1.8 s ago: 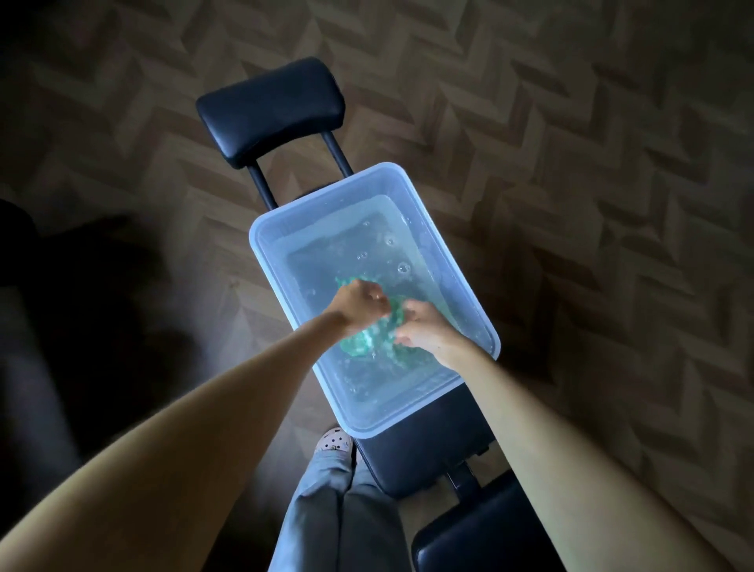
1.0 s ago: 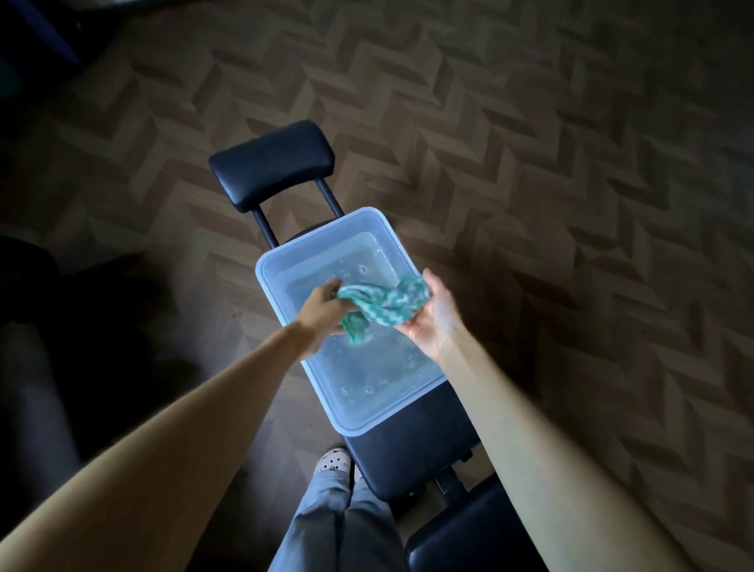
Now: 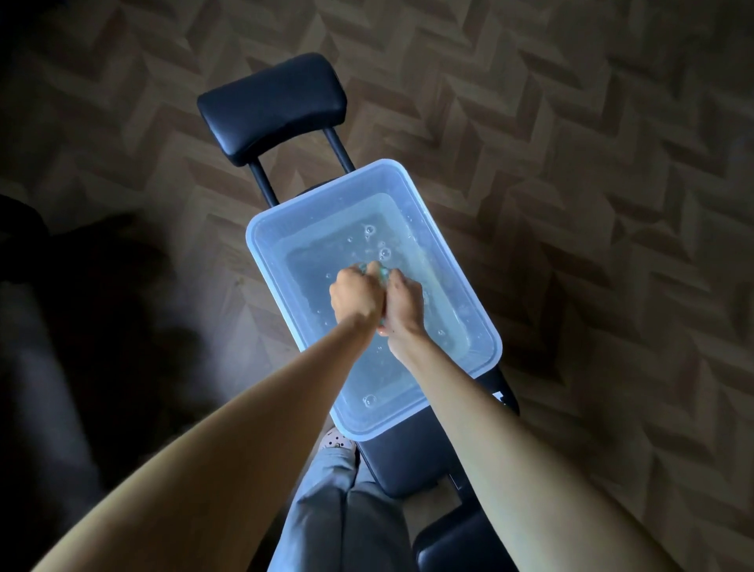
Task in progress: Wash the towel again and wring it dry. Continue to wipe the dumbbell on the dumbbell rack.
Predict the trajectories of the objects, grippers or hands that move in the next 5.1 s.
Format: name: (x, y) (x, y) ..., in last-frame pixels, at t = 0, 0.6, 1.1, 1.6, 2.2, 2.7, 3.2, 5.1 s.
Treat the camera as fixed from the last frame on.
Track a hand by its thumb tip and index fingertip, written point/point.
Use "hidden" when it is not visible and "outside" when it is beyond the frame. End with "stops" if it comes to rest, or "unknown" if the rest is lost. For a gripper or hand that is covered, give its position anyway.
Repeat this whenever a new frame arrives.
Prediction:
green and white zigzag towel: (384, 281) (400, 294) (398, 294) (395, 301) (221, 304) hidden hidden hidden
left hand: (368, 270)/(380, 284) (377, 265)/(368, 259) (382, 266)/(390, 285) (377, 266)/(392, 282) (204, 206)/(162, 199) unknown
right hand: (388, 282)/(378, 293) (403, 265)/(377, 275) (398, 287)/(394, 307) (415, 269)/(400, 286) (260, 303)/(200, 277) unknown

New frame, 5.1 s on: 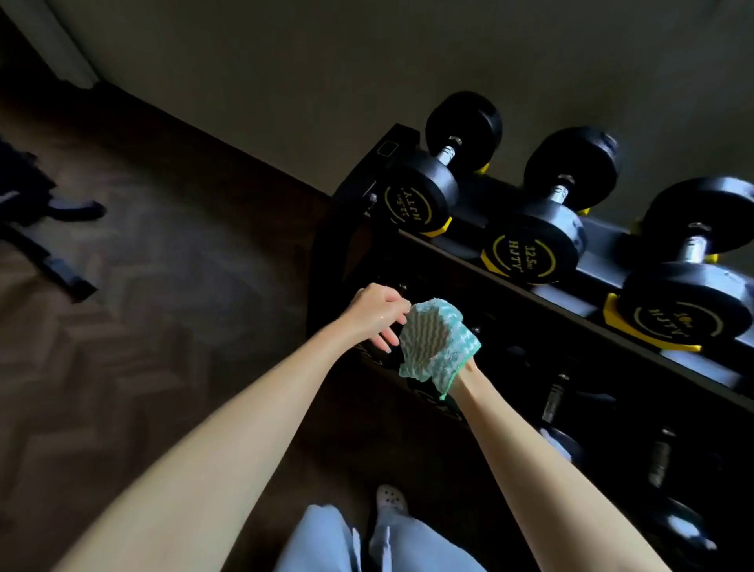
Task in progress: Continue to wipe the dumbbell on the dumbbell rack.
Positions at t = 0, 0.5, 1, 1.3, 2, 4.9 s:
green and white zigzag towel: (437, 342) (393, 325) (368, 315) (357, 311) (344, 315) (395, 342)
left hand: (407, 304)/(409, 310) (316, 306)/(317, 307) (325, 330)/(332, 328) (326, 326)/(332, 329) (318, 317)/(322, 321) (370, 296)/(379, 306)

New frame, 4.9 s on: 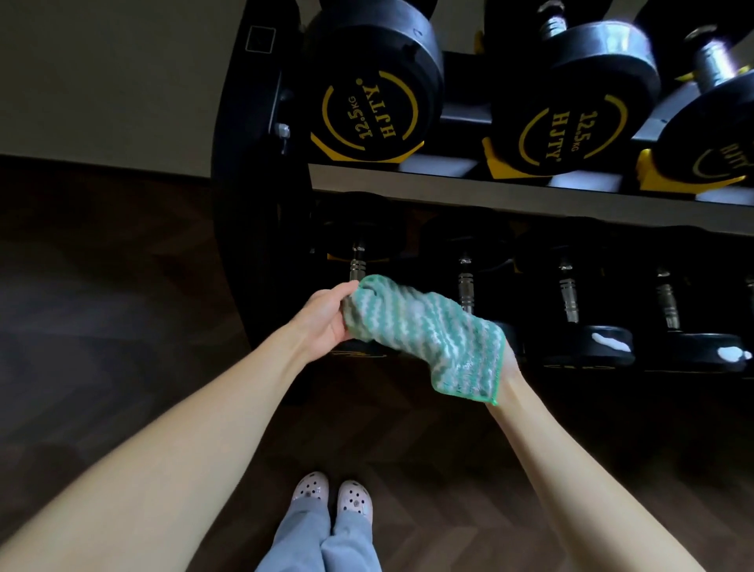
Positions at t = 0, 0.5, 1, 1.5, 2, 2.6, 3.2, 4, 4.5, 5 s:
green and white zigzag towel: (426, 330) (400, 317) (374, 365) (358, 330) (367, 328) (366, 267) (359, 272) (360, 297) (360, 256) (358, 278)
left hand: (358, 283)/(377, 292) (312, 307)/(333, 311) (300, 320)/(314, 318) (311, 309)/(310, 295) (357, 312)/(338, 287) (345, 242)/(333, 240) (354, 258)/(353, 266) (350, 304)/(344, 300) (343, 247)/(341, 250) (353, 278)/(351, 277)
right hand: (467, 338)/(460, 331) (463, 340)/(447, 330) (445, 346)/(426, 342) (384, 317)/(406, 308) (366, 309)/(398, 308) (376, 255)/(390, 254) (358, 262)/(360, 273) (361, 302)/(368, 307) (366, 253)/(357, 251) (362, 275)/(356, 278)

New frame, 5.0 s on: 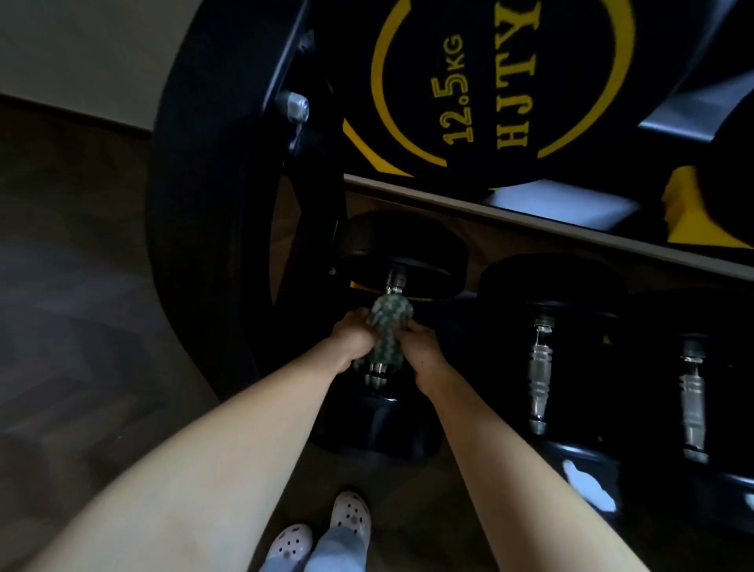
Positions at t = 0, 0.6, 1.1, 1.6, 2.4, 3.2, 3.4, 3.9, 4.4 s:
green and white zigzag towel: (388, 327) (387, 363) (416, 411) (529, 540) (591, 502) (601, 469) (600, 476) (705, 526) (684, 478)
left hand: (381, 329)/(378, 322) (368, 370)/(358, 368) (390, 401)/(389, 416) (495, 473)/(501, 442) (580, 470)/(579, 453) (593, 462)/(579, 440) (596, 471)/(583, 443) (724, 481)/(728, 489) (512, 475)/(498, 428)
right hand: (393, 325)/(385, 324) (392, 373)/(398, 381) (426, 416)/(433, 446) (539, 567)/outside (611, 542)/(627, 552) (638, 473)/(631, 455) (620, 467)/(611, 451) (717, 503)/(665, 477) (703, 505)/(729, 470)

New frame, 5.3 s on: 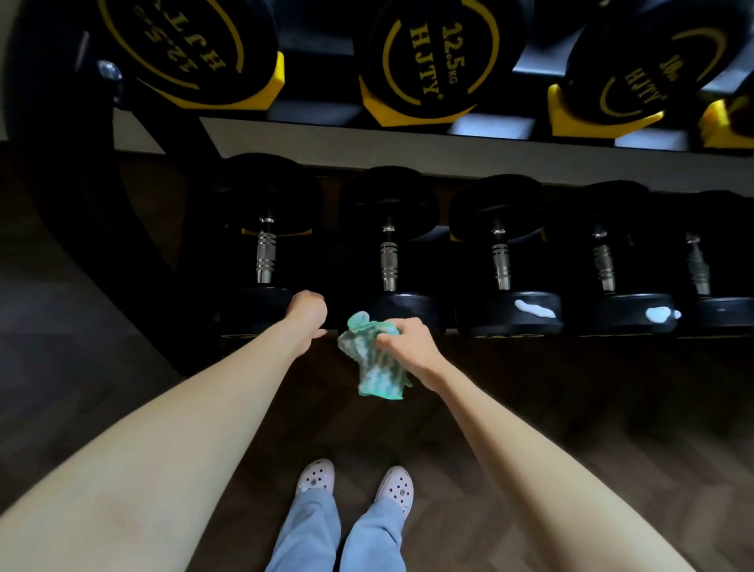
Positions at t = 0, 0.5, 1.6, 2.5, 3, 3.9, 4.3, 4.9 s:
green and white zigzag towel: (375, 355) (408, 268) (391, 265) (407, 248) (423, 247) (396, 249) (405, 271) (378, 284)
left hand: (313, 306)/(321, 299) (386, 277)/(395, 271) (363, 264)/(369, 266) (375, 253)/(378, 242) (408, 251)/(423, 247) (359, 280)/(360, 287) (358, 281)/(361, 285) (338, 271)/(352, 279)
right hand: (379, 342)/(372, 342) (420, 272)/(412, 248) (399, 267)/(402, 262) (420, 259)/(419, 242) (431, 246)/(419, 237) (408, 249)/(397, 234) (411, 269)/(401, 268) (388, 282)/(383, 283)

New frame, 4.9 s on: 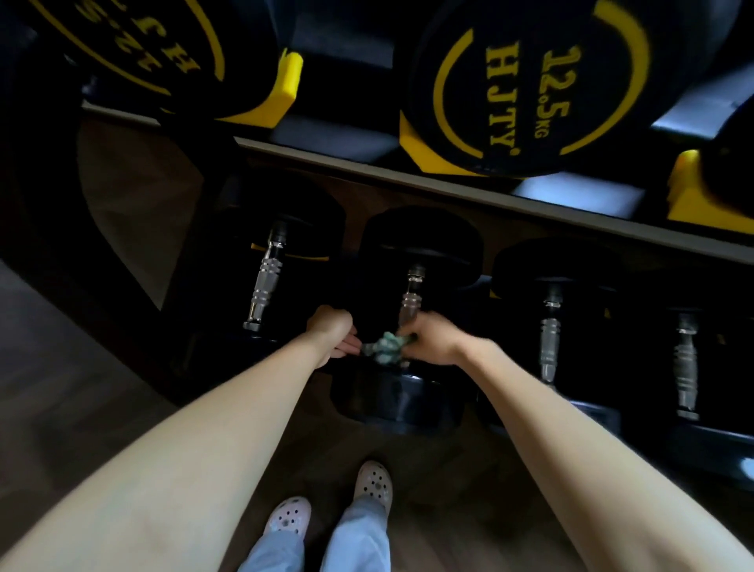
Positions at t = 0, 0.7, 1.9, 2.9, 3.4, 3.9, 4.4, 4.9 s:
green and white zigzag towel: (388, 348) (493, 396) (442, 451) (627, 455) (596, 433) (554, 460) (591, 413) (593, 419)
left hand: (343, 322)/(357, 337) (357, 334)/(369, 340) (381, 374)/(389, 375) (515, 425)/(505, 384) (497, 438)/(499, 393) (462, 390)/(464, 379) (567, 399)/(568, 424) (582, 411)/(577, 409)
right hand: (400, 349)/(395, 346) (502, 388)/(495, 382) (464, 465)/(450, 461) (652, 452)/(636, 417) (616, 429)/(604, 405) (559, 440)/(529, 433) (598, 414)/(596, 372) (621, 435)/(598, 382)

